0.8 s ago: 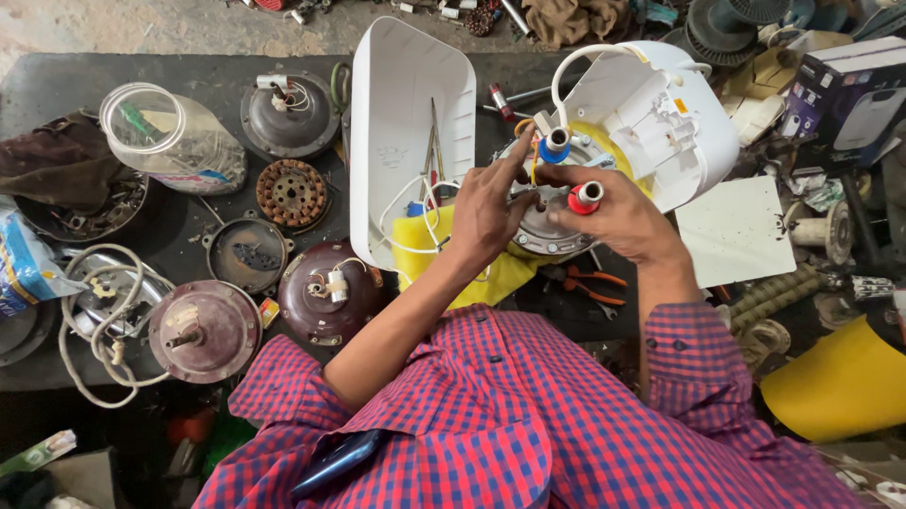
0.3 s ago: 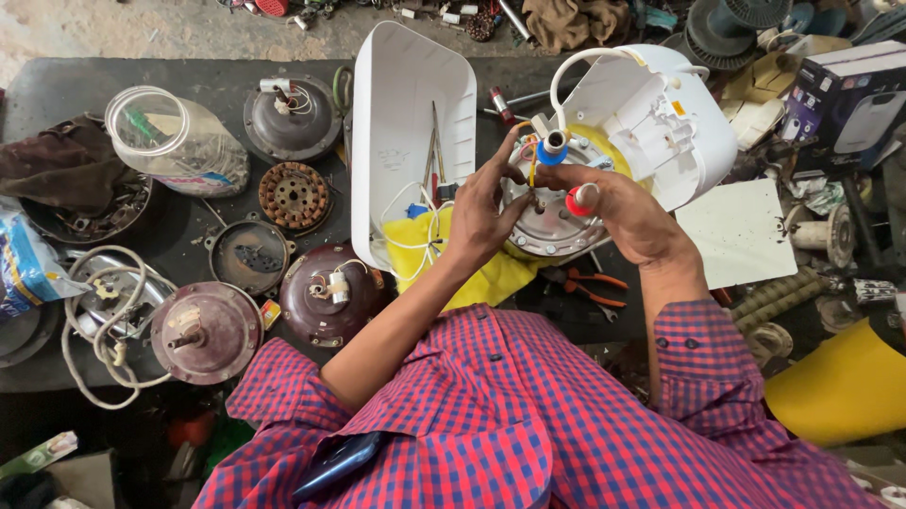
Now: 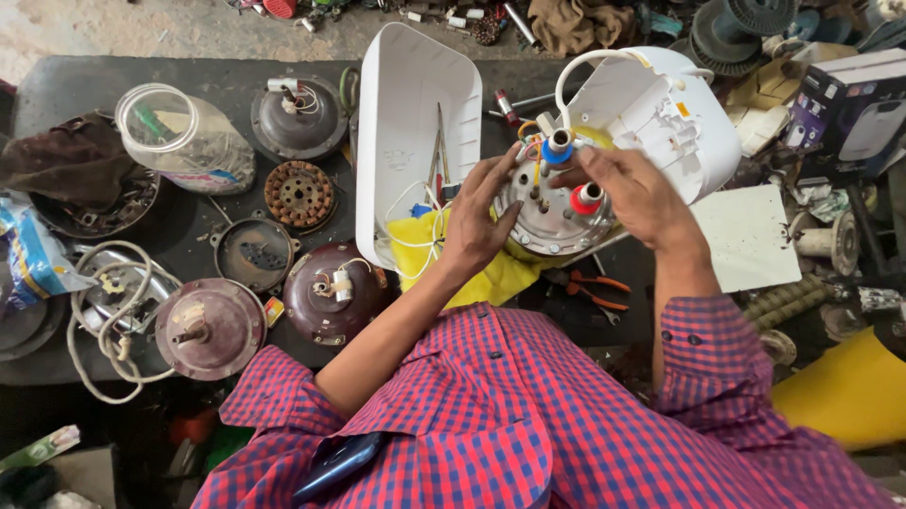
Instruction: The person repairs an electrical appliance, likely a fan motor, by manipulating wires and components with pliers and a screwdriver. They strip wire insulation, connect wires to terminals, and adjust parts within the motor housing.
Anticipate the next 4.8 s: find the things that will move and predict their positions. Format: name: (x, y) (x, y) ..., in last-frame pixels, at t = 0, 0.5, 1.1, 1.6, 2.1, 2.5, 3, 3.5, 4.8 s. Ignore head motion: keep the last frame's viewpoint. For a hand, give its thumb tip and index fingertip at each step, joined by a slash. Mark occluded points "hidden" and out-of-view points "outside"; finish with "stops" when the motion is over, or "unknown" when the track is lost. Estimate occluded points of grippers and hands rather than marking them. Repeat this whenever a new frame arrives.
bundle of thin white wires: (416, 223) (416, 223) (416, 223) (416, 223) (416, 223) (416, 223) (405, 220) (429, 220) (414, 182)
left hand: (519, 207)/(515, 141) (513, 206)/(488, 132) (516, 206)/(481, 133) (517, 209)/(480, 133) (518, 210)/(481, 132) (518, 211)/(480, 134) (504, 184)/(475, 118) (467, 138)/(480, 146) (435, 102)/(430, 81)
right hand: (579, 151)/(557, 162) (533, 166)/(532, 164) (521, 172)/(539, 163) (516, 184)/(534, 179) (525, 181)/(528, 181) (512, 165)/(493, 147) (500, 150)/(498, 142) (471, 131)/(467, 121) (731, 199)/(730, 190)

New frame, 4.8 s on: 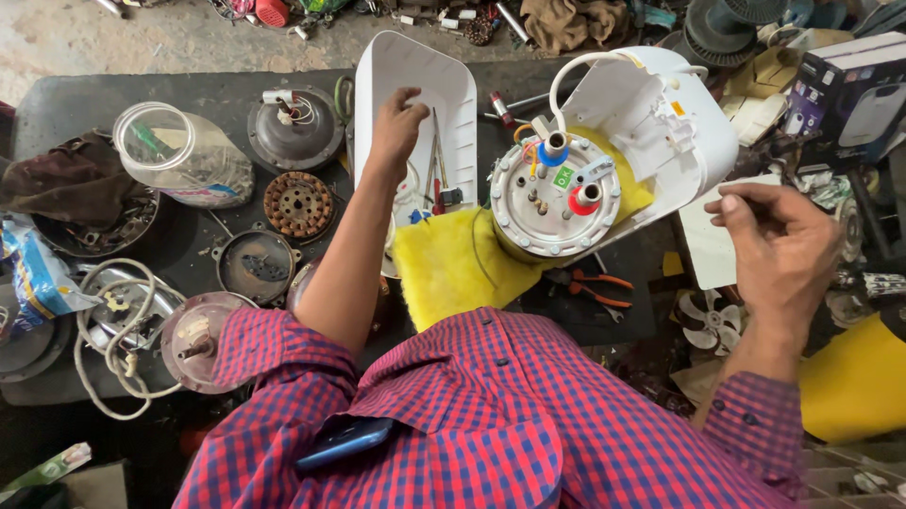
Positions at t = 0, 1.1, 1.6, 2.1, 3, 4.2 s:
round metal water heater tank with red and blue pipes: (555, 197) (563, 185) (585, 181) (576, 177) (565, 166) (577, 190)
bundle of thin white wires: (409, 191) (403, 171) stops
white power cable with colored wire ends: (555, 89) (555, 89) (555, 89) (555, 89) (573, 73) (572, 100)
left hand: (426, 111)/(420, 89) (527, 203)/(487, 153) (555, 167)/(508, 96) (529, 143)/(504, 82) (510, 139)/(489, 99) (517, 140)/(512, 120)
right hand: (726, 197)/(725, 189) (627, 290)/(627, 282) (712, 203)/(718, 193) (607, 122)/(599, 94) (542, 90)/(543, 71) (669, 284)/(660, 270)

